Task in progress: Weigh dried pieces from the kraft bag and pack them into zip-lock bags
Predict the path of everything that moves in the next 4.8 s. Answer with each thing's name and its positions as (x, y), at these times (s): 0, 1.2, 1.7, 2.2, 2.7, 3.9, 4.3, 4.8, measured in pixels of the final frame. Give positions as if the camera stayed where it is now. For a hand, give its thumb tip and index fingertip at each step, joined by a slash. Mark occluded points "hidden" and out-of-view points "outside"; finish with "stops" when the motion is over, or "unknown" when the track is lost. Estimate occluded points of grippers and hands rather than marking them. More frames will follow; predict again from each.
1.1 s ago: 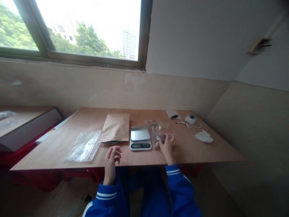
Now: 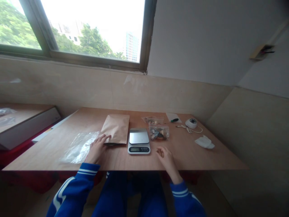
small brown dried piece: (159, 151) (142, 135) (142, 135) (142, 135) (142, 135) hidden hidden hidden
handful of dried pieces: hidden hidden hidden hidden (137, 144) (134, 138) (135, 138) (138, 137)
left hand: (105, 144)/(110, 136) (110, 137)/(109, 133) (112, 142)/(113, 138) (115, 141)/(114, 137) (112, 134)/(112, 132) (107, 139)/(109, 136) stops
right hand: (158, 151)/(156, 148) (118, 149)/(116, 143) (111, 143)/(108, 139) unknown

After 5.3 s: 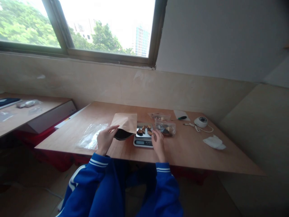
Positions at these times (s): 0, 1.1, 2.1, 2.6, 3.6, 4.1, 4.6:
left hand: (116, 129)/(118, 126) (116, 132)/(116, 129) (115, 130)/(116, 128) (115, 132)/(116, 130) (117, 137)/(118, 134) (114, 135)/(115, 132) (110, 137)/(111, 133)

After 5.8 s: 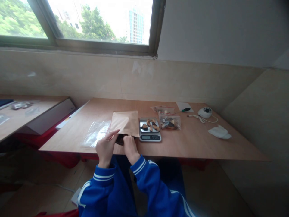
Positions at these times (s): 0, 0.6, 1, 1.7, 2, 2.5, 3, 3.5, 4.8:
brown kraft paper bag: (125, 125) (126, 125) (125, 124) (123, 119) stops
clear zip-lock bag with red seal: hidden hidden hidden hidden (96, 133) (92, 137) (132, 130) (132, 132) (139, 137)
left hand: (117, 134)/(117, 131) (119, 131)/(119, 128) (116, 127)/(116, 125) (106, 135)/(112, 129) (104, 137)/(104, 135) (96, 135)/(95, 135) (133, 141)/(134, 137) (133, 145)/(131, 135) (147, 162)/(142, 136)
right hand: (124, 139)/(121, 140) (122, 139)/(125, 134) (120, 149)/(124, 134) (140, 121)/(143, 120) (141, 117)/(142, 120) (124, 150)/(121, 152) (137, 139)/(134, 138) (135, 140)/(133, 141) (147, 137)/(146, 137)

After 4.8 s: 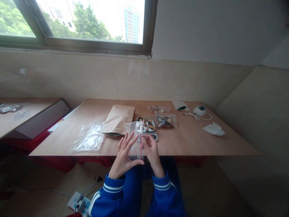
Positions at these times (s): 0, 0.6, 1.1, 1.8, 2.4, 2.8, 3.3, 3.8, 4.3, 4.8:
clear zip-lock bag with red seal: (134, 137) (124, 131) (127, 133) (127, 133) (128, 134) (126, 133) (125, 133) (125, 134) (128, 134) (125, 134)
handful of dried pieces: (147, 125) (147, 125) (143, 124) (142, 124) (135, 123) (140, 123) (142, 122) (142, 121) (129, 131) (124, 138)
left hand: (143, 162)/(137, 136) (124, 142)/(118, 129) (125, 140)/(123, 131) (126, 140)/(124, 131) (130, 139)/(124, 130) (127, 139)/(121, 131) (125, 138)/(121, 131) (125, 138)/(120, 131) (129, 138)/(125, 130) (125, 138)/(121, 131)
right hand: (142, 137)/(142, 137) (147, 129)/(148, 122) (147, 127)/(146, 122) (149, 125)/(149, 121) (129, 129)/(127, 124) (137, 127)/(140, 117) (143, 124)/(142, 121) (147, 122)/(145, 122) (135, 125)/(132, 123) (142, 120)/(140, 118)

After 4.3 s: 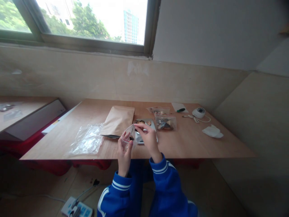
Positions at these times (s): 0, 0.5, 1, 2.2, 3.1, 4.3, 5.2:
clear zip-lock bag with red seal: (129, 137) (126, 137) (126, 137) (125, 138) (130, 136) (145, 145) (147, 151)
handful of dried pieces: (133, 134) (127, 141) (128, 141) (127, 143) (132, 141) (144, 151) (148, 155)
left hand: (130, 141)/(125, 132) (126, 140)/(122, 133) (125, 140)/(121, 133) (123, 141)/(119, 134) (126, 138)/(123, 131) (134, 136)/(134, 139) (131, 139)/(136, 141)
right hand: (136, 127)/(134, 125) (143, 122)/(141, 120) (144, 125)/(143, 123) (148, 125)/(147, 123) (146, 127)/(141, 123) (159, 137)/(158, 135) (164, 140)/(161, 140)

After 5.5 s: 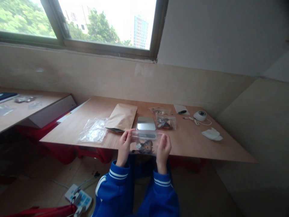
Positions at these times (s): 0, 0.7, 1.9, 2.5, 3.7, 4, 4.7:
handful of dried pieces: (145, 146) (143, 143) (140, 141) (140, 141) (139, 142) stops
left hand: (131, 131)/(135, 130) (131, 134)/(132, 134) (130, 133)/(130, 134) (133, 134)/(133, 132) (133, 133)/(133, 134) (135, 135)/(135, 133) (136, 136)/(136, 135)
right hand: (164, 135)/(159, 135) (163, 135)/(161, 135) (157, 133)/(154, 133) (155, 133)/(153, 131) (154, 135)/(152, 137) (152, 135)/(150, 134) (151, 136)/(150, 137)

